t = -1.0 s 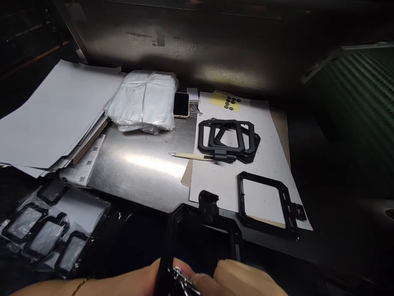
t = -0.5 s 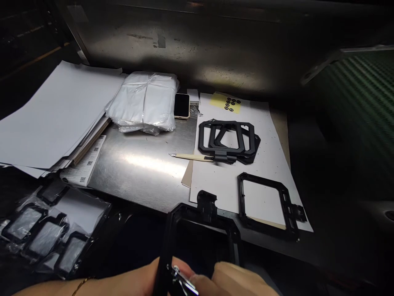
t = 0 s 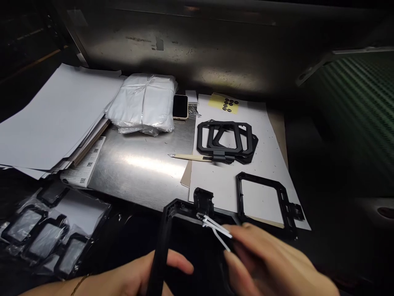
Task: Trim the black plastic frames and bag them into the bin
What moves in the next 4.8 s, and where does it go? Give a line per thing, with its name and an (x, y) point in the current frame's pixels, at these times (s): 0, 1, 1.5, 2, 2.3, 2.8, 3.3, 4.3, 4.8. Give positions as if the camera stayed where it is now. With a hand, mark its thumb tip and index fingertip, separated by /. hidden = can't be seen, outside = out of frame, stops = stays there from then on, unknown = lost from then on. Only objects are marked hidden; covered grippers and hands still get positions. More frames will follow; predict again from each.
black plastic frame: (194, 247) (185, 238) (185, 241) (186, 244) (186, 247) (185, 246) (167, 232) (101, 188) (106, 187)
metal nail clipper: (215, 229) (214, 183) stops
left hand: outside/(192, 268) outside (166, 288)/(189, 290) outside/(183, 272) outside/(182, 293) outside/(178, 275) (147, 293)/(168, 249) (97, 184)/(102, 195) unknown

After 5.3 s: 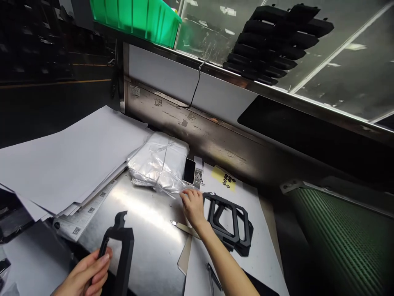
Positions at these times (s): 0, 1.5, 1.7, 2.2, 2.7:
black plastic frame: (117, 259) outside outside outside outside
clear plastic bag: (169, 174) outside outside outside outside
left hand: (111, 251)/(109, 261) outside outside outside outside
right hand: (179, 197)/(179, 193) outside outside outside outside

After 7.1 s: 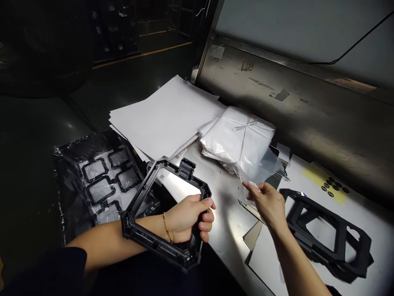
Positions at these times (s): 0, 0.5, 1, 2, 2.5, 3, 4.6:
black plastic frame: (166, 214) (130, 224) (93, 221) (123, 247) (123, 248) (109, 260) (132, 199)
clear plastic bag: (255, 167) (203, 210) (162, 199) (136, 200) (141, 202) (122, 223) (125, 196)
left hand: (211, 197)/(213, 207) (184, 209)/(180, 214) (142, 193)/(143, 195) (123, 215)/(129, 202) (120, 213)/(123, 213) (104, 221)/(102, 238) (122, 219)/(124, 216)
right hand: (242, 181)/(249, 192) (182, 226)/(180, 228) (173, 211)/(178, 214) (156, 227)/(147, 214) (167, 220)/(163, 218) (127, 275)/(121, 279) (124, 189)/(125, 189)

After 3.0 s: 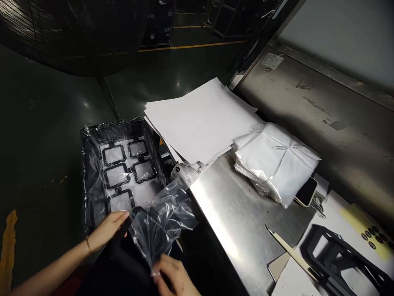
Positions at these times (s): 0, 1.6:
black plastic frame: (135, 251) (149, 192)
clear plastic bag: (161, 222) (149, 193)
left hand: (132, 211)/(129, 226) (136, 209)/(138, 206)
right hand: (157, 273)/(152, 275) (142, 180)/(143, 180)

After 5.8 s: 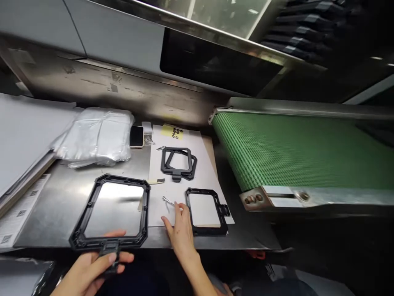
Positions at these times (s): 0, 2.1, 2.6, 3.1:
black plastic frame: (114, 214) hidden (127, 247) (137, 235)
metal nail clipper: (168, 202) hidden hidden (135, 262)

